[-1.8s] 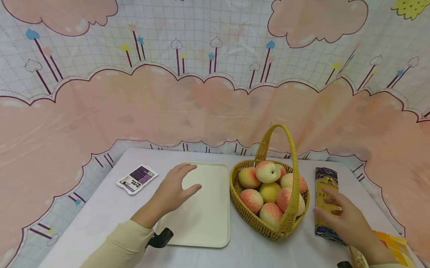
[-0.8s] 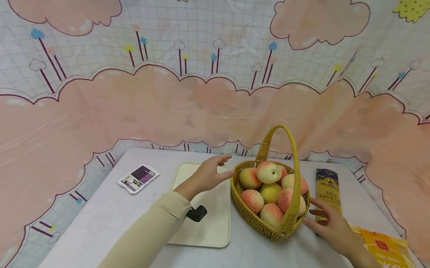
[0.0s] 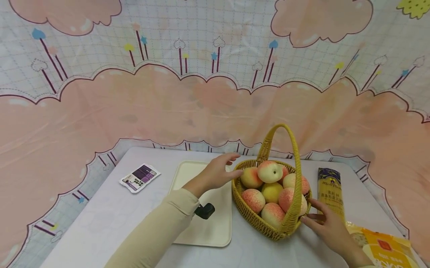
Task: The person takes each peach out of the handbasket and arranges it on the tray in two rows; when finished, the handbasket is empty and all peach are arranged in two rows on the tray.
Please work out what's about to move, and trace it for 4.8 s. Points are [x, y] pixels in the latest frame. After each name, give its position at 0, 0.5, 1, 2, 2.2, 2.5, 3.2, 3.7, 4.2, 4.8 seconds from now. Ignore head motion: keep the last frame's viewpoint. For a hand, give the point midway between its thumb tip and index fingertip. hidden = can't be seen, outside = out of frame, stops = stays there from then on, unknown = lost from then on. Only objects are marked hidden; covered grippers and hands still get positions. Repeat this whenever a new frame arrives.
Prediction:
pink and cream peach: [270, 172] [270, 172] [270, 172] [272, 172] [272, 172] [272, 172] [272, 171] [261, 164] [233, 157] [205, 154]
left hand: [237, 163] [245, 161] [257, 165] [266, 169] [267, 170] [267, 171] [266, 169] [255, 164] [228, 156] [199, 153]

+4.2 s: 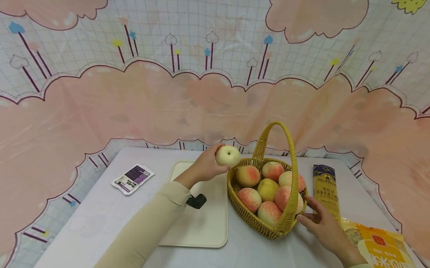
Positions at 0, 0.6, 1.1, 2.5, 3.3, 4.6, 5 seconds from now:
pink and cream peach: [228, 156] [199, 154] [185, 156] [181, 161] stops
left hand: [223, 155] [194, 152] [179, 154] [175, 158] stops

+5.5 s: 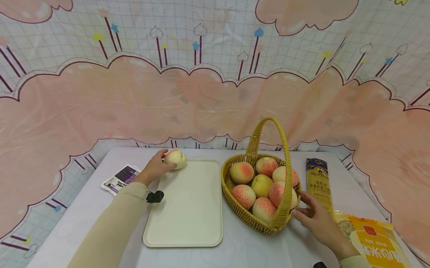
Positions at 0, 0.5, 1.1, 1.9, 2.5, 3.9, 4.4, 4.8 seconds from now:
left hand: [168, 157] [171, 159] [171, 158] [168, 155] [169, 156] [176, 147] [203, 151] [222, 159]

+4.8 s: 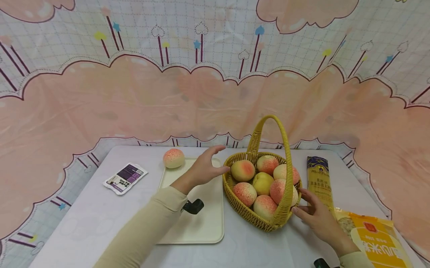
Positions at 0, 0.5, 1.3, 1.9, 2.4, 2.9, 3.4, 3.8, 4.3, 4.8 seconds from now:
pink and cream peach: [284, 193] [284, 193] [284, 193] [284, 193] [284, 193] [284, 192] [272, 181] [258, 173] [234, 162] [208, 153]
left hand: [223, 157] [247, 169] [274, 185] [277, 188] [281, 189] [281, 189] [270, 178] [255, 170] [230, 159] [205, 151]

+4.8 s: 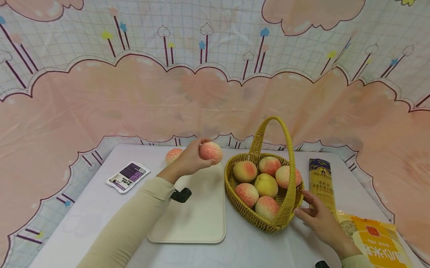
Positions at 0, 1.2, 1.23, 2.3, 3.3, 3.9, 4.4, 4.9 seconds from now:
pink and cream peach: [211, 153] [196, 153] [196, 153] [198, 158] [201, 160] [210, 160] [215, 161] [215, 160]
left hand: [208, 151] [193, 151] [193, 152] [196, 156] [196, 158] [204, 158] [210, 158] [211, 156]

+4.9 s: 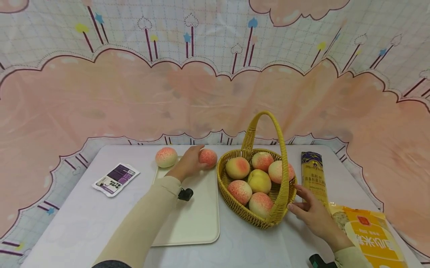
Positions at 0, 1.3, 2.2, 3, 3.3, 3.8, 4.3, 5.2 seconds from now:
pink and cream peach: [240, 192] [240, 192] [241, 192] [242, 191] [243, 188] [235, 178] [223, 174] [225, 175]
left hand: [202, 154] [239, 185] [242, 191] [243, 189] [243, 188] [236, 178] [225, 173] [224, 174]

